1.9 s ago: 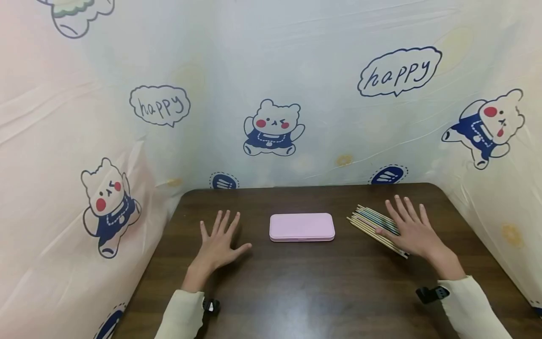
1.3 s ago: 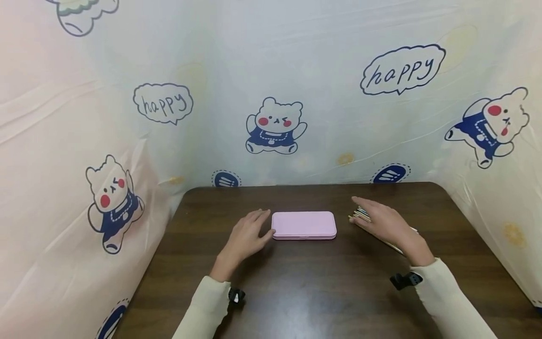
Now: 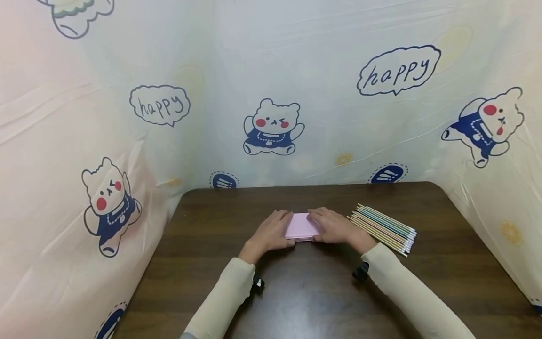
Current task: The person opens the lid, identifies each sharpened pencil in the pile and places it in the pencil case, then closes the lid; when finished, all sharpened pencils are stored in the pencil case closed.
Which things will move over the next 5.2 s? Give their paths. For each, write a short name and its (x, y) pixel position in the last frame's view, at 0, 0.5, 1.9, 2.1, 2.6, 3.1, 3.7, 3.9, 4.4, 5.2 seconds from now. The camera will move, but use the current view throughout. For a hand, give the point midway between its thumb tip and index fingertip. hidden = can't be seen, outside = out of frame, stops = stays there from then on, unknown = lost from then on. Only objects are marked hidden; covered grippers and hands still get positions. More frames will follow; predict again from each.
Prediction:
left hand: (286, 227) (288, 228) (274, 220) (269, 222) (271, 227) stops
right hand: (302, 228) (302, 231) (303, 219) (304, 215) (323, 190) (322, 196) (323, 193) (327, 191) (341, 194) (373, 211)

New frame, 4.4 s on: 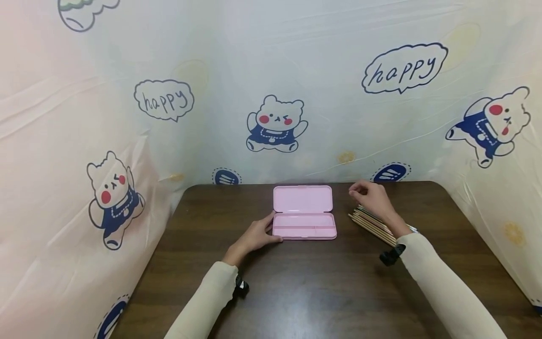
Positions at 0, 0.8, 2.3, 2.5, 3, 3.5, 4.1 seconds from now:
yellow sharpened pencil: hidden (376, 234) (376, 234) (375, 235) (376, 236) (370, 229) (347, 211)
right hand: (343, 192) (376, 210) (383, 248) (383, 247) (383, 248) (377, 237) (357, 218)

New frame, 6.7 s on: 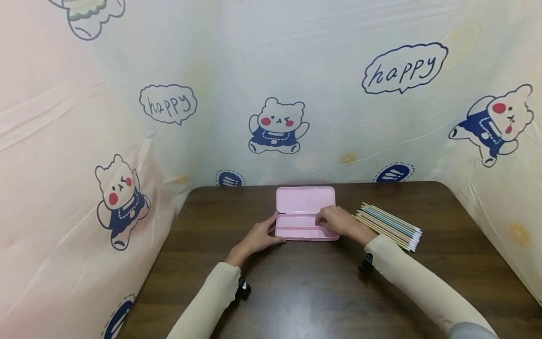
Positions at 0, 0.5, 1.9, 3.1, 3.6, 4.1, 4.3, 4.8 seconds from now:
yellow sharpened pencil: hidden hidden hidden (383, 231) (383, 231) (381, 227) (378, 219) (353, 206)
right hand: (310, 225) (311, 223) (370, 220) (394, 244) (396, 245) (397, 234) (395, 227) (369, 212)

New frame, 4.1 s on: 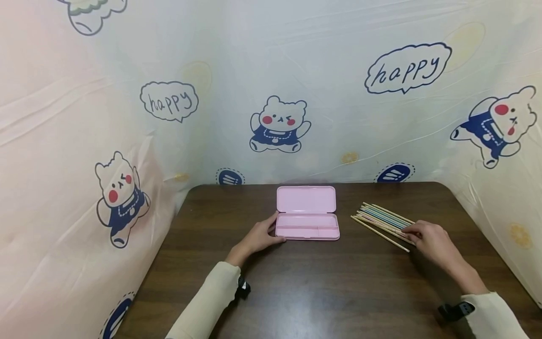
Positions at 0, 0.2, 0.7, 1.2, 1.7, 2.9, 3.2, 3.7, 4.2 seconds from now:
yellow sharpened pencil: (382, 227) (379, 219) (354, 206) (327, 204) (308, 213) (306, 225) stops
right hand: (398, 234) (396, 227) (370, 212) (343, 206) (325, 211) (315, 224) (319, 218) (339, 208) (362, 207)

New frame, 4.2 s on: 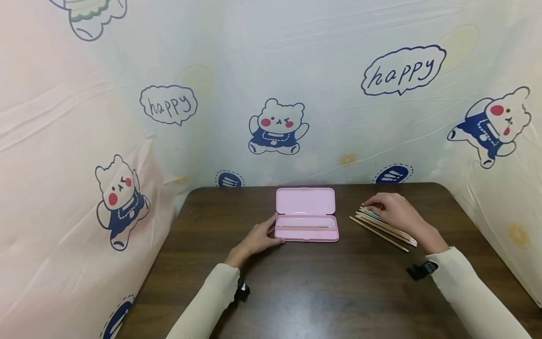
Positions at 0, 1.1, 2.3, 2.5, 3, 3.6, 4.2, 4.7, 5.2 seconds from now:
red sharpened pencil: hidden (385, 228) (384, 227) (385, 228) (385, 228) (378, 216) (349, 204) (320, 203) (305, 214)
right hand: (360, 208) (393, 228) (393, 238) (393, 238) (393, 238) (389, 224) (358, 208) (331, 204) (316, 213)

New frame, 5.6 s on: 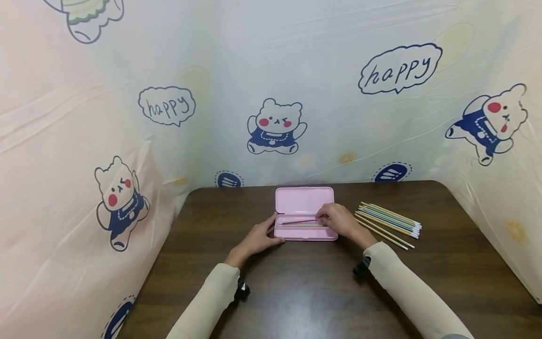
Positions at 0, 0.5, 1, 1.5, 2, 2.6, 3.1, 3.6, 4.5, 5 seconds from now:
pale yellow sharpened pencil: hidden hidden hidden hidden hidden (385, 224) (385, 224) (385, 224) (383, 218) (366, 206)
right hand: (311, 219) (311, 222) (319, 215) (351, 205) (379, 210) (394, 223) (394, 230) (394, 231) (392, 222) (379, 209)

